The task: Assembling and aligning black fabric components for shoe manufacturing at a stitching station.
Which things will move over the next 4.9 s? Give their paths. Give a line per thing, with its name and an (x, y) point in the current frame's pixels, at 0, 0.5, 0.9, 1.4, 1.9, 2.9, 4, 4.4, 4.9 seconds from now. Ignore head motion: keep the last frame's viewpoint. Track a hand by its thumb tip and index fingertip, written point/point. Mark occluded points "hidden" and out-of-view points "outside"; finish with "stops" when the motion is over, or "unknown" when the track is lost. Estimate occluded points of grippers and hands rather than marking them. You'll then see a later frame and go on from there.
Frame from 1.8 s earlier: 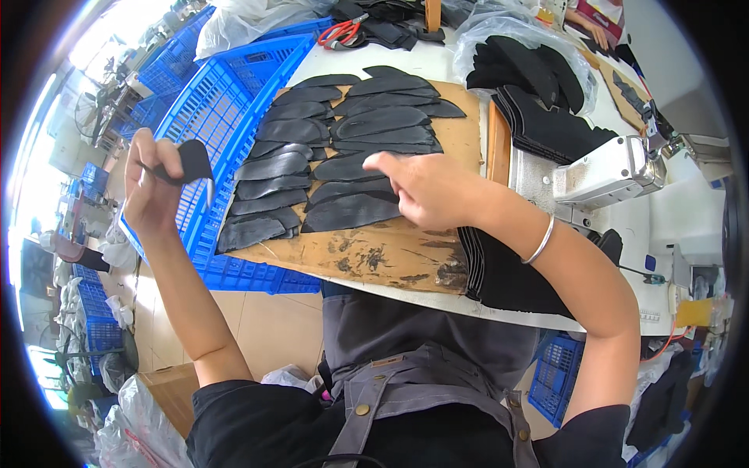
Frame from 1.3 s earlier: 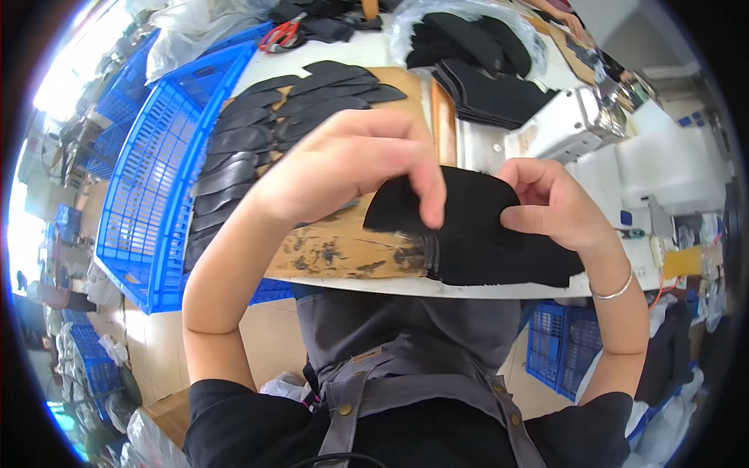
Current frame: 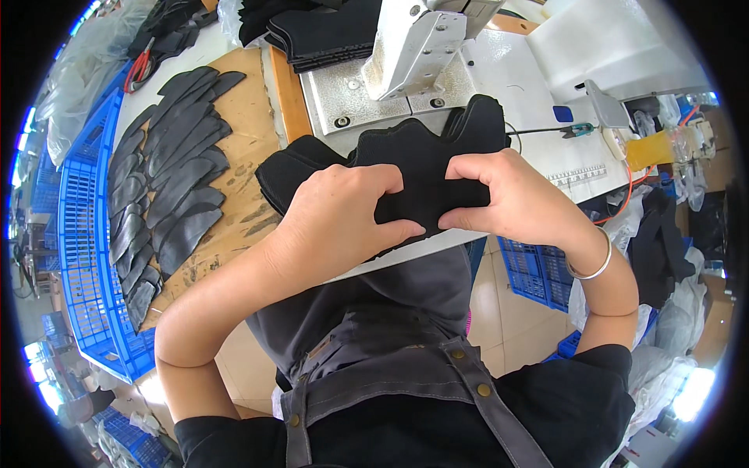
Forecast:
small curved black piece: (424, 211) (409, 214) (404, 215) (406, 215) (437, 202) (418, 205) hidden hidden hidden
large scalloped black fabric panel: (404, 158) (404, 158) (404, 158) (404, 158) (404, 158) (404, 158) outside (335, 23) (335, 23)
left hand: (412, 230)/(380, 195) (383, 229)/(349, 208) (370, 230)/(336, 221) (372, 240)/(338, 226) (407, 277)/(417, 200) (400, 272)/(405, 196) (221, 20)/outside (297, 91)/(299, 65) (221, 221)/(207, 216)
right hand: (448, 227)/(457, 192) (440, 231)/(456, 186) (443, 227)/(464, 187) (444, 229)/(462, 189) (461, 206)/(486, 188) (445, 242)/(426, 174) (446, 200)/(428, 163) (455, 197)/(437, 172) (336, 211)/(301, 193)

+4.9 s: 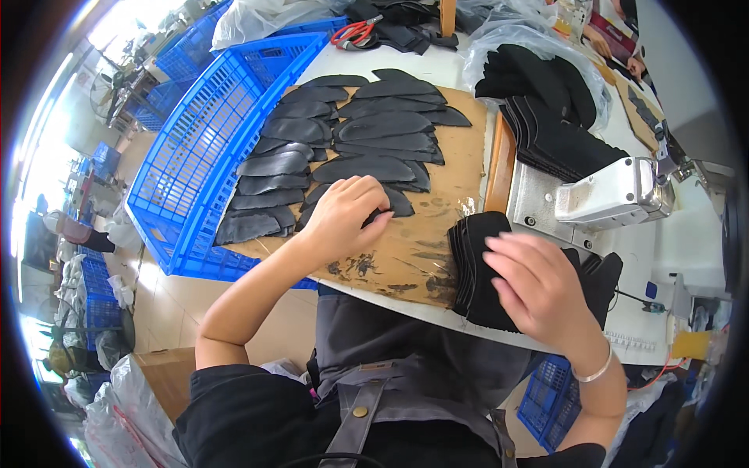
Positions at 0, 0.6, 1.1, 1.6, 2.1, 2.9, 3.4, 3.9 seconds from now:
small curved black piece: (365, 206) (277, 180) (511, 236) (573, 316) (567, 314) (563, 309) (549, 309) (547, 311)
left hand: (388, 222)/(380, 210) (252, 169)/(254, 167) (434, 203)/(417, 177) (533, 306)/(530, 293) (529, 316)/(525, 287) (526, 317)/(523, 290) (516, 308)/(497, 290) (516, 312)/(496, 291)
right hand: (501, 283)/(493, 257) (420, 236)/(406, 208) (489, 281)/(480, 245) (568, 323)/(578, 311) (550, 330)/(572, 309) stops

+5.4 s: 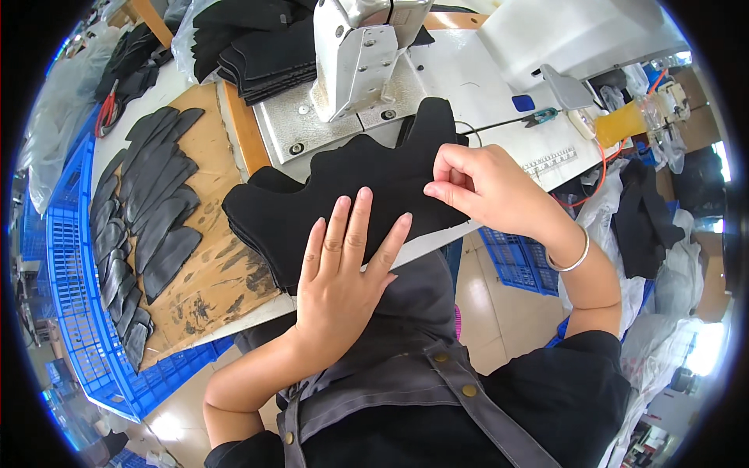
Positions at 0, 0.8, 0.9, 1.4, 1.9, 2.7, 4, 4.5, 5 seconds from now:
small curved black piece: (410, 211) (366, 223) (376, 210) hidden hidden hidden hidden hidden hidden
large scalloped black fabric panel: (357, 181) (349, 193) (360, 192) outside (336, 35) (265, 52) stops
small curved black piece: (160, 228) (160, 228) (160, 228) (160, 228) (160, 228) (188, 206) (95, 256) (180, 212) (384, 216)
left hand: (386, 278)/(404, 219) (342, 285)/(302, 218) (318, 257)/(302, 196) (215, 42)/(216, 8) (313, 94)/(320, 11) (187, 213)/(183, 190) (63, 271)/(69, 270) (116, 245)/(84, 223) (362, 231)/(336, 225)
right hand: (428, 191)/(449, 187) (436, 206)/(426, 165) (432, 191)/(444, 157) (437, 175)/(421, 151) (422, 30)/(419, 26) (404, 119)/(381, 102) (205, 193)/(193, 189) (203, 257)/(194, 222) (412, 219)/(417, 188)

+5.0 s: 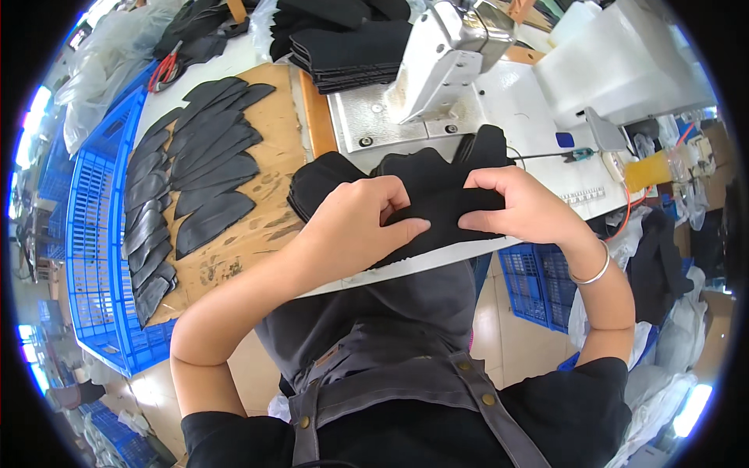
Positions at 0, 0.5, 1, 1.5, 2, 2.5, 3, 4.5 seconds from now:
small curved black piece: (435, 218) (432, 221) (431, 222) (424, 227) (422, 228) (452, 218) (461, 220) hidden
left hand: (417, 227)/(393, 218) (414, 244)/(388, 224) (415, 244)/(391, 223) (398, 243)/(367, 233) (394, 250)/(368, 239) (422, 286)/(439, 206) (415, 286)/(461, 228) (134, 125)/(147, 82)
right hand: (460, 224)/(467, 199) (452, 235)/(466, 206) (450, 237)/(465, 206) (453, 239)/(470, 206) (454, 240)/(470, 203) (465, 215)/(485, 202) (476, 202)/(492, 205) (486, 212)/(506, 202)

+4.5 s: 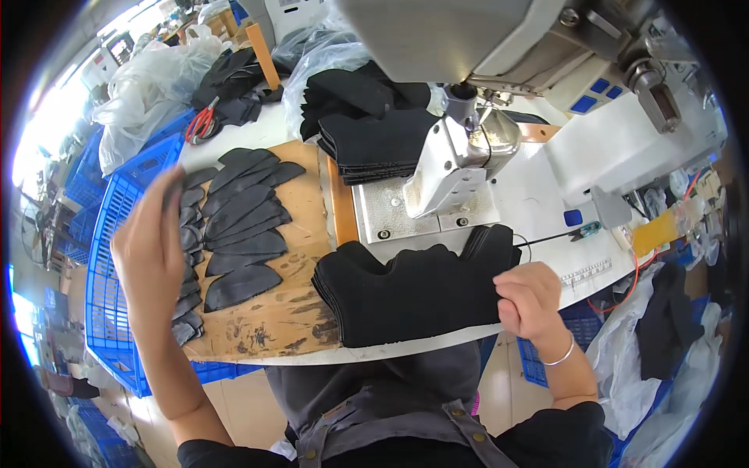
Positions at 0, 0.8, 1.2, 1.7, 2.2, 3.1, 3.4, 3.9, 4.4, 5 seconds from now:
small curved black piece: (241, 285) (241, 285) (216, 292) (234, 308) (258, 321) (532, 231) (554, 245) (548, 254) (551, 269) (540, 275)
small curved black piece: hidden hidden hidden hidden (279, 319) (233, 303) (228, 313) (202, 301) (247, 302) (258, 292)
left hand: (176, 201)/(188, 165) (278, 271)/(275, 256) (261, 284)/(256, 281) (289, 317)/(275, 310) (290, 334)/(280, 319) (193, 310)/(198, 317) (241, 319)/(231, 333) (206, 293)/(203, 300) (269, 306)/(265, 279) (247, 301)/(247, 296)
right hand: (485, 303)/(505, 293) (506, 266)/(498, 262) (466, 285)/(453, 275) (283, 317)/(288, 301) (291, 342)/(302, 319) (590, 227)/(569, 199) (616, 250)/(597, 220) (600, 255)/(585, 230) (604, 269)/(590, 241) (603, 267)/(586, 243)

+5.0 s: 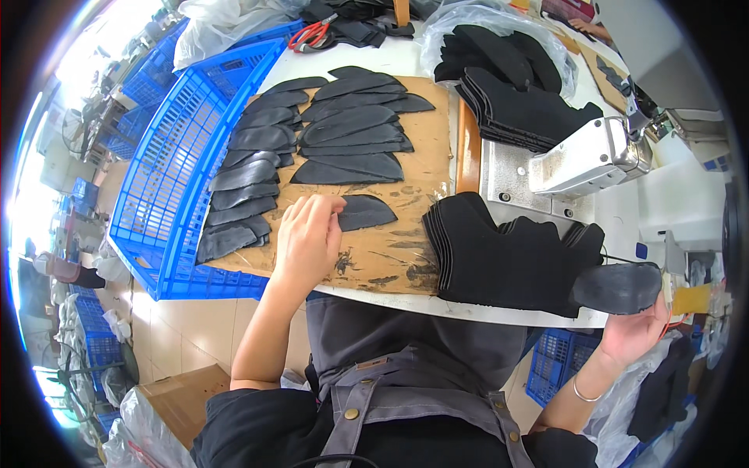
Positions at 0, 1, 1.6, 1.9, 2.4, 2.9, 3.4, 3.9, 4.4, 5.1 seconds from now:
small curved black piece: (618, 288) (532, 277) (523, 282) (522, 283) (520, 280) (516, 284) (515, 284) (543, 289) (539, 288) (534, 293)
left hand: (337, 219)/(341, 214) (525, 280)/(511, 269) (516, 295)/(502, 265) (515, 296)/(503, 265) (512, 291)/(498, 266) (497, 287)/(476, 271) (486, 290)/(479, 266) (496, 335)/(535, 281) (491, 331)/(542, 294) (499, 334)/(540, 284)
right hand: (663, 302)/(659, 275) (541, 286)/(549, 275) (534, 301)/(549, 276) (534, 300)/(548, 276) (528, 302)/(544, 270) (531, 302)/(553, 276) (532, 302)/(553, 277) (558, 288)/(574, 289) (559, 290)/(574, 290) (544, 317)/(565, 264)

